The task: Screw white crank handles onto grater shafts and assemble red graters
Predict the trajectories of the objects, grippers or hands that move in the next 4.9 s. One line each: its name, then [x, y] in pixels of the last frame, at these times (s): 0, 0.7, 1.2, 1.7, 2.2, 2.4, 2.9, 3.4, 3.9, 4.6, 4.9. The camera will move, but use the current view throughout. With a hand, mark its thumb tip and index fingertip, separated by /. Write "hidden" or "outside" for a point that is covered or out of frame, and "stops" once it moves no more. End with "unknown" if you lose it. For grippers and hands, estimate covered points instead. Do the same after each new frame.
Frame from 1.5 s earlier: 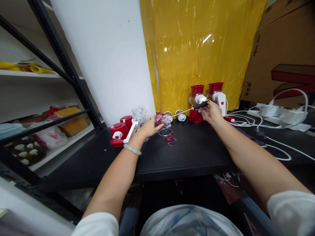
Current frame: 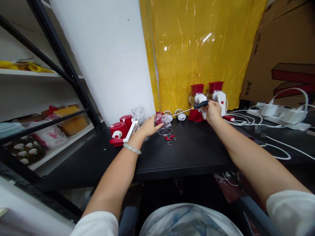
right hand: [206, 102]/[207, 101] [208, 102]/[209, 100] [206, 97]/[208, 99] [204, 101]/[207, 102] [205, 98]/[207, 103] [205, 99]/[209, 104] [204, 98]/[209, 104] [202, 101]/[205, 103] [205, 105]/[207, 103] [213, 99]/[209, 103] [213, 100]/[208, 103]

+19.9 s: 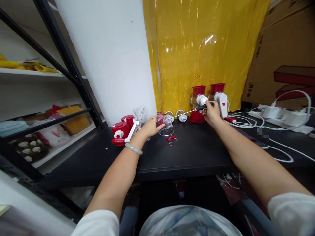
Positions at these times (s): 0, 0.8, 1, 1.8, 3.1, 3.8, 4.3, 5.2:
clear plastic grater housing: [165, 121] [165, 121] [165, 122] [165, 121] [165, 122] [164, 120] [163, 118] [159, 114]
left hand: [164, 125]/[159, 116] [164, 125]/[160, 116] [164, 125]/[159, 116] [164, 125]/[160, 116] [164, 125]/[161, 116] [164, 123]/[159, 115] [162, 119]/[156, 111] [158, 116]/[148, 103]

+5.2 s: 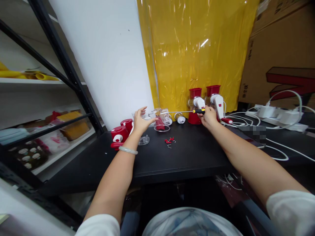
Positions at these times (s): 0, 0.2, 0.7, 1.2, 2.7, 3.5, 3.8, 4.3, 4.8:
black and yellow screwdriver: [195, 111] [195, 111] [195, 110] [194, 109] [187, 108] [178, 120] [176, 119] stops
clear plastic grater housing: [157, 117] [156, 116] [157, 115] [155, 112] [146, 111] [144, 105] [151, 93] [155, 86] [143, 103]
left hand: [156, 119]/[146, 107] [154, 118]/[145, 105] [150, 111]/[142, 108] [152, 111]/[149, 109] [146, 109]/[146, 111] [142, 104]/[138, 107] [149, 94]/[146, 97] [155, 93]/[154, 92] [147, 107]/[141, 108]
right hand: [205, 106]/[206, 108] [207, 106]/[208, 107] [208, 106]/[209, 107] [206, 104]/[207, 107] [197, 103]/[197, 108] [181, 127]/[181, 124] [177, 129]/[178, 126] [173, 130]/[176, 127] [178, 126]/[179, 123]

